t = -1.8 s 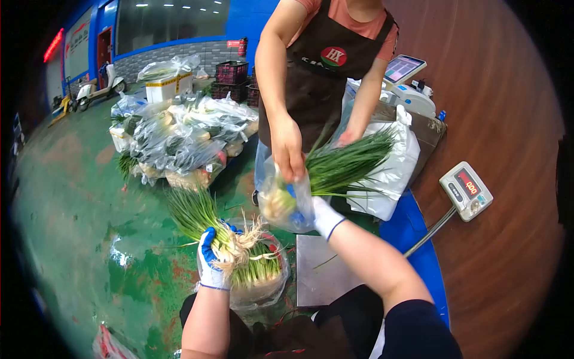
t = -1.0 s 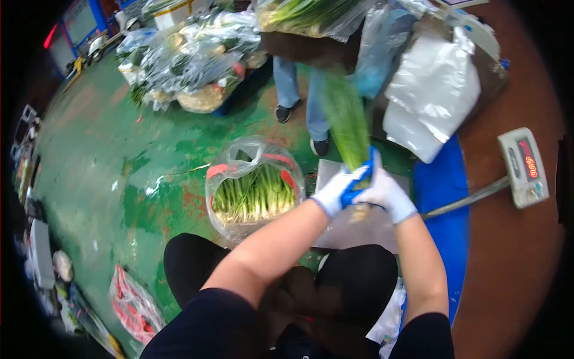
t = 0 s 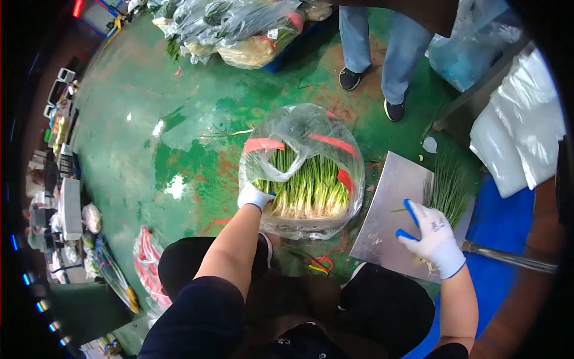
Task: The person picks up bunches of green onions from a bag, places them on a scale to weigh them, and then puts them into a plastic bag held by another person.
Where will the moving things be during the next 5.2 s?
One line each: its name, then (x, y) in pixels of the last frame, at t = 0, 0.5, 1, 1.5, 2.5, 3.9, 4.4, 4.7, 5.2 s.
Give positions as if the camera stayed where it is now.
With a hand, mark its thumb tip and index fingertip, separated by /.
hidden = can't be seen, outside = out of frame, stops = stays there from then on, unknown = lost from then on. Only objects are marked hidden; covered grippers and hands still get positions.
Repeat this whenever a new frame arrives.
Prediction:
bunch of green onions: (267, 190) (251, 178) (299, 245) (287, 283) (242, 176) (259, 185) (283, 200) (284, 211) (303, 195)
left hand: (272, 197)/(248, 181) (253, 182)/(259, 180) (311, 255)/(333, 254) (276, 334)/(318, 305) (277, 204)/(283, 177) (254, 184)/(284, 162) (280, 227)/(316, 187) (290, 228)/(324, 201) (315, 233)/(332, 205)
right hand: (404, 235)/(416, 202) (324, 299)/(330, 253) (312, 277)/(312, 263) (306, 329)/(343, 278) (261, 216)/(287, 174) (425, 268)/(445, 257) (438, 286)/(459, 276) (439, 297)/(455, 257) (328, 242)/(356, 188)

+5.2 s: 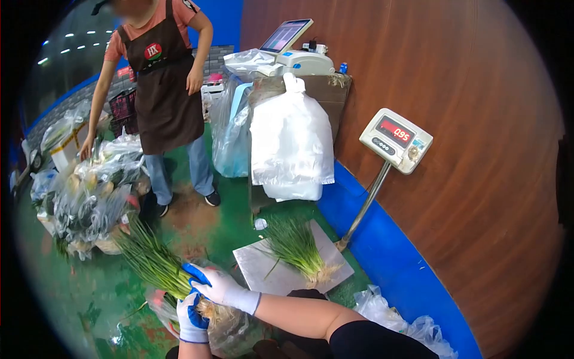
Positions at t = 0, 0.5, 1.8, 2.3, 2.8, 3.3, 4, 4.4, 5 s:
bunch of green onions: (299, 251) (299, 251) (299, 251) (299, 251) (299, 251) (302, 239) (299, 234) (290, 217) (307, 167)
bunch of green onions: (175, 278) (178, 284) (185, 293) (177, 292) (153, 300) (169, 281) (157, 298) (147, 308) (146, 308)
left hand: (195, 294)/(193, 280) (191, 292)/(191, 280) (189, 295)/(193, 289) (178, 287)/(184, 280) (157, 299)/(156, 289) (178, 286)/(175, 277) (160, 293)/(164, 287) (150, 305)/(149, 301) (148, 309)/(147, 303)
right hand: (192, 285)/(188, 263) (205, 269)/(204, 248) (203, 294)/(203, 283) (221, 246)/(223, 240) (303, 280)/(317, 254) (308, 259)/(323, 241) (306, 232)/(293, 227) (318, 208)/(290, 194) (339, 143)/(312, 128)

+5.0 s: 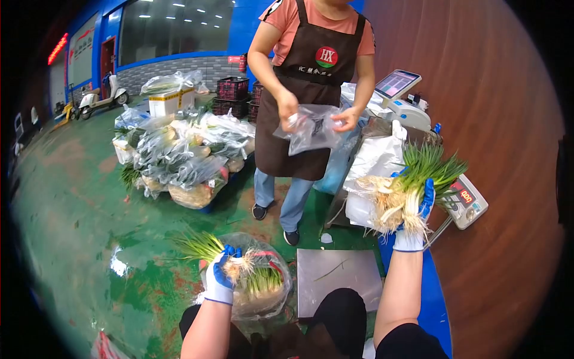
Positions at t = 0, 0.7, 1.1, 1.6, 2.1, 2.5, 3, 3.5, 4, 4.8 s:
bunch of green onions: (414, 184) (314, 175) (306, 128) stops
bunch of green onions: (217, 254) (223, 253) (237, 248) (330, 227) (349, 270) stops
bunch of green onions: hidden hidden hidden hidden hidden hidden (259, 271) (262, 285) (265, 289) (281, 275)
left hand: (224, 253)/(226, 249) (231, 255)/(239, 252) (245, 252)/(248, 246) (346, 243)/(343, 239) (263, 297)/(261, 301) (219, 243)/(217, 227) (237, 288)/(236, 288) (261, 305)/(262, 297) (268, 306)/(274, 299) (275, 286)/(287, 286)
right hand: (428, 181)/(416, 168) (302, 185)/(288, 189) (370, 123)/(374, 120) (338, 263)/(346, 234) (348, 284)/(356, 273) (267, 284)/(267, 282) (269, 283)/(276, 275) (267, 281)/(278, 275) (271, 287)/(280, 276) (282, 280)/(281, 279)

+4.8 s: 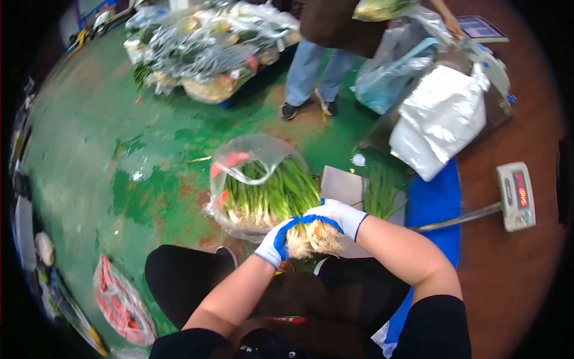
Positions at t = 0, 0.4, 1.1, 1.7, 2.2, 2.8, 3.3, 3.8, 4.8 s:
bunch of green onions: (303, 206) (273, 176) (257, 144) (277, 156) (260, 161) (282, 161) (314, 177) (278, 168) (238, 159)
left hand: (292, 218)/(307, 219) (270, 179)/(305, 165) (277, 150)/(287, 127) (297, 175)/(307, 157) (273, 163)/(295, 143) (297, 153)/(316, 143) (331, 183)/(350, 169) (271, 181)/(302, 150) (260, 178)/(254, 157)
right hand: (304, 217)/(303, 214) (449, 185)/(431, 180) (369, 227)/(389, 211) (332, 195)/(348, 146) (381, 230)/(393, 227) (386, 228)/(389, 232) (409, 186)/(422, 179) (317, 179)/(320, 185) (368, 214)/(392, 218)

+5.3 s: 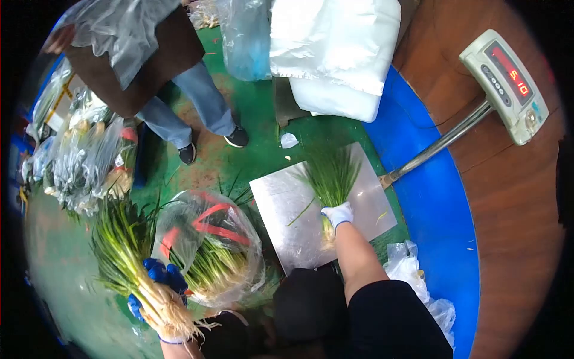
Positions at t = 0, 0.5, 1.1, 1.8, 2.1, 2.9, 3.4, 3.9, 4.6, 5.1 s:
bunch of green onions: (334, 193) (346, 206) (138, 184) (89, 101) stops
bunch of green onions: (139, 274) (134, 292) (114, 315) (192, 237) (323, 178) (330, 195) stops
bunch of green onions: hidden hidden hidden hidden hidden (208, 274) (219, 264) (219, 267) (214, 278) (214, 345)
left hand: (160, 282)/(143, 273) (127, 312)/(125, 286) (116, 344)/(113, 315) (232, 285)/(231, 254) (347, 225)/(315, 200) (192, 279)/(192, 283) (215, 270)/(189, 278) (211, 269)/(184, 280) (198, 286)/(228, 277) outside/(242, 346)
right hand: (326, 212)/(340, 206) (369, 192)/(337, 184) (105, 212)/(127, 197) (211, 287)/(206, 243) (321, 206)/(319, 198) (249, 280)/(243, 263) (233, 265)/(237, 253) (230, 260)/(239, 249) (222, 282)/(222, 288) outside/(244, 356)

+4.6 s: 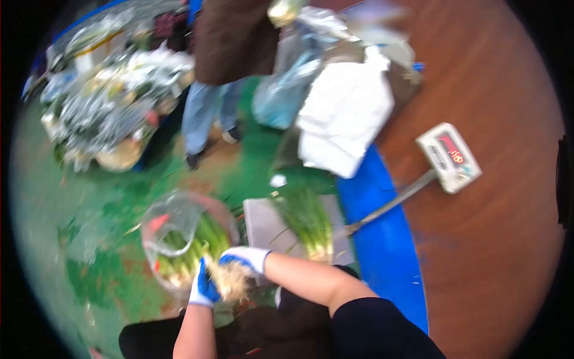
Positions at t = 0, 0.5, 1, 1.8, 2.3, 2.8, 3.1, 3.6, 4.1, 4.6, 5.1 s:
bunch of green onions: (215, 253) (254, 266) (175, 250) (122, 243) (138, 242) (174, 231) (182, 230) (186, 233) (169, 241) (194, 231) (199, 230)
small bunch of green onions: hidden hidden hidden hidden hidden hidden hidden hidden (328, 235) (330, 233) (343, 213)
left hand: (198, 256)/(227, 256) (255, 295)/(262, 283) (209, 293)/(201, 258) (121, 255)/(133, 218) (119, 243)/(142, 221) (201, 218)/(186, 205) (205, 212)/(192, 200) (201, 212)/(186, 203) (190, 226)/(167, 205) (212, 215)/(201, 200) (221, 215)/(200, 204)
right hand: (222, 258)/(220, 262) (287, 298)/(268, 285) (215, 284)/(193, 252) (146, 260)/(137, 227) (347, 218)/(352, 207) (320, 247)/(329, 245) (310, 255)/(322, 247) (321, 251)/(327, 243) (335, 245)/(343, 244) (333, 241)/(335, 243) (350, 229)/(349, 226)

